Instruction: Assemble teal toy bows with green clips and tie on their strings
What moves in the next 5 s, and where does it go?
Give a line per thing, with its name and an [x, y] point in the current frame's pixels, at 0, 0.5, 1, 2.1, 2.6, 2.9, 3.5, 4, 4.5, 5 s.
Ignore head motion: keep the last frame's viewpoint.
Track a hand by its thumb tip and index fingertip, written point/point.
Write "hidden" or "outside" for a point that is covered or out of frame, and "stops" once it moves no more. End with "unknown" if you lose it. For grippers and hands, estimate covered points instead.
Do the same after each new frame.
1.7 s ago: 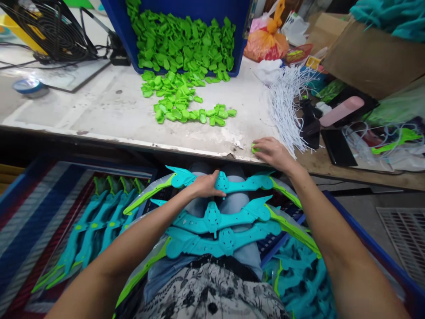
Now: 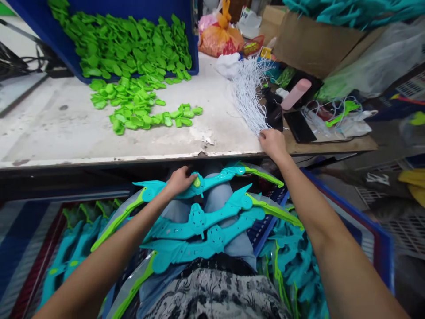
white bow string: [260, 135] [271, 150] [262, 171] [273, 176] [206, 194] [221, 219] [185, 204] [166, 204] [166, 204] [161, 211]
left hand: [197, 174]/[194, 168] [237, 214]/[240, 205] [263, 190]/[265, 190] [267, 190]/[266, 192] [95, 195]/[94, 207] [182, 221]/[183, 213] [79, 209]/[90, 208] [70, 197]/[84, 194] [70, 188]/[84, 186] [73, 191]/[79, 182]
right hand: [262, 137]/[260, 137] [278, 166]/[276, 163] [284, 188]/[282, 188] [280, 191]/[281, 181] [279, 190]/[280, 182] [213, 190]/[208, 183] [188, 188]/[177, 180] [188, 184]/[180, 176] [188, 184]/[179, 176] [189, 189]/[179, 179]

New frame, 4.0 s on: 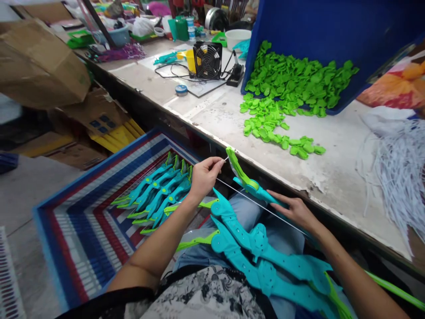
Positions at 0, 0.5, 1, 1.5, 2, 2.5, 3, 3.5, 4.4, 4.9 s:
teal toy bow with green tips: [280, 204] [280, 204] [279, 210] [278, 211] [277, 214] [275, 215] [284, 221] [286, 222] [284, 222] [317, 220]
white bow string: [272, 213] [273, 212] [268, 215] [261, 215] [252, 216] [243, 203] [212, 180] [215, 184] [222, 193] [340, 257]
left hand: [223, 161]/[224, 162] [227, 156]/[228, 158] [232, 160]/[228, 154] [225, 161]/[223, 159] [222, 167]/[220, 163] [216, 173]/[223, 176] [204, 158]/[204, 159] [209, 159]/[208, 162] [215, 165]/[218, 168] [237, 172]/[242, 170]
right hand: [273, 204]/[266, 191] [272, 205]/[266, 191] [270, 209]/[265, 194] [267, 207]/[263, 193] [220, 163]/[221, 164] [255, 116]/[256, 119] [209, 165]/[209, 166] [210, 161]/[204, 152] [229, 163]/[226, 166] [310, 222]/[310, 196]

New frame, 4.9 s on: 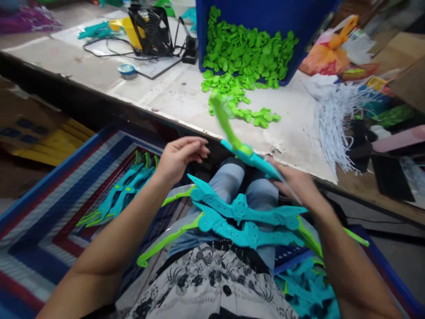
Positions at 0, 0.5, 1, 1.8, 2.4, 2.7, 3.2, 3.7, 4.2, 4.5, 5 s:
teal toy bow with green tips: [279, 175] [378, 173] [260, 182] [255, 185] [256, 184] [256, 185] [260, 187] [256, 186] [256, 185] [258, 185] [256, 158]
small green plastic clip: hidden hidden [282, 118] [274, 118] [288, 155] [291, 156] [285, 165] [261, 182] [258, 186] [261, 187] [260, 158]
white bow string: [296, 197] [381, 259] [256, 212] [243, 210] [245, 212] [248, 214] [257, 220] [247, 214] [244, 213] [247, 214] [264, 200]
left hand: [204, 147]/[209, 145] [319, 189]/[332, 151] [259, 195]/[265, 166] [255, 190]/[258, 172] [259, 184]/[259, 180] [259, 182]/[258, 180] [260, 181]/[258, 183] [262, 175]/[255, 182] [262, 183]/[258, 179] [263, 186]/[260, 177] [246, 173]/[256, 132]
right hand: [274, 178]/[271, 157] [354, 179]/[374, 164] [261, 249]/[249, 240] [277, 121]/[271, 120] [291, 154]/[289, 156] [295, 157]/[294, 155] [283, 172]/[281, 162] [260, 188]/[256, 183] [255, 190]/[258, 174] [258, 190]/[261, 173] [286, 175]/[290, 156]

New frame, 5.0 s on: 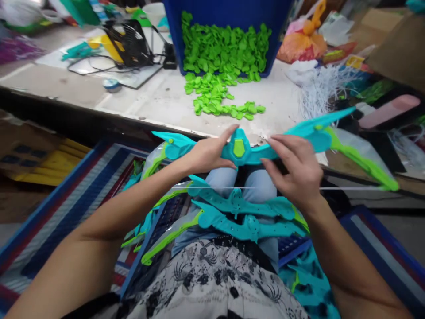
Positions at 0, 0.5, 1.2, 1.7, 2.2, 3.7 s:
teal toy bow with green tips: [238, 150] outside [108, 213] [158, 210] hidden [154, 205]
teal toy bow with green tips: [236, 203] [236, 203] [236, 203] [236, 203] [234, 194] [240, 174]
small green plastic clip: [238, 148] outside [120, 198] [152, 208] hidden hidden
white bow string: [249, 188] outside [77, 193] [158, 221] hidden hidden
left hand: [232, 166]/[235, 124] outside [100, 220]/[99, 212] [156, 204]/[154, 205] unknown
right hand: [265, 161]/[265, 142] [108, 164]/[89, 140] [127, 190]/[109, 186] [212, 184]/[207, 176] [226, 202]/[228, 177] [248, 116]/[248, 115]

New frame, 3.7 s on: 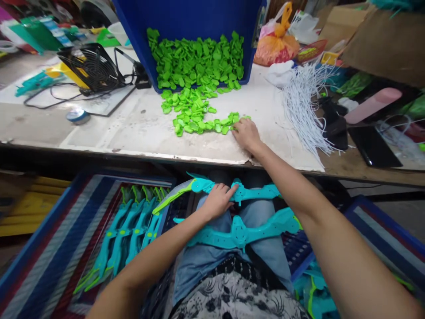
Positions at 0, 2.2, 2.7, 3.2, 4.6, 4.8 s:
teal toy bow with green tips: [237, 192] hidden hidden [223, 197] [243, 193] [245, 190]
small green plastic clip: [234, 127] hidden hidden [220, 194] [245, 188] hidden

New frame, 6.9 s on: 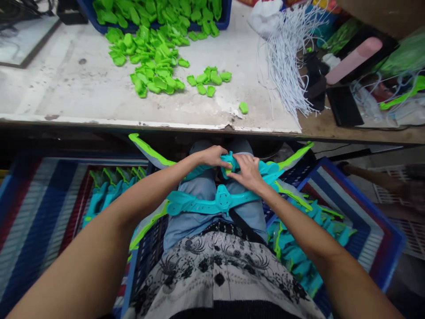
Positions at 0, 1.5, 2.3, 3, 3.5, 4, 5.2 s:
teal toy bow with green tips: [222, 200] [227, 187] [222, 184] [228, 185] [223, 199] [219, 198] [228, 188]
small green plastic clip: [228, 169] [225, 159] stops
small green plastic clip: [244, 108] [236, 190] [224, 192] hidden hidden hidden hidden
small green plastic clip: hidden hidden hidden hidden [212, 91] [240, 108] [253, 158]
left hand: [233, 168]/[225, 162] [234, 181]/[223, 184] [228, 188]/[221, 185] [228, 191]/[225, 185] [217, 208]/[231, 197] [226, 196]/[223, 186] [231, 182]/[222, 186]
right hand: [226, 171]/[231, 156] [239, 197]/[234, 189] [219, 197]/[225, 175] [223, 197]/[224, 177] [208, 94]/[208, 90] [245, 95]/[248, 92] [248, 167]/[246, 159]

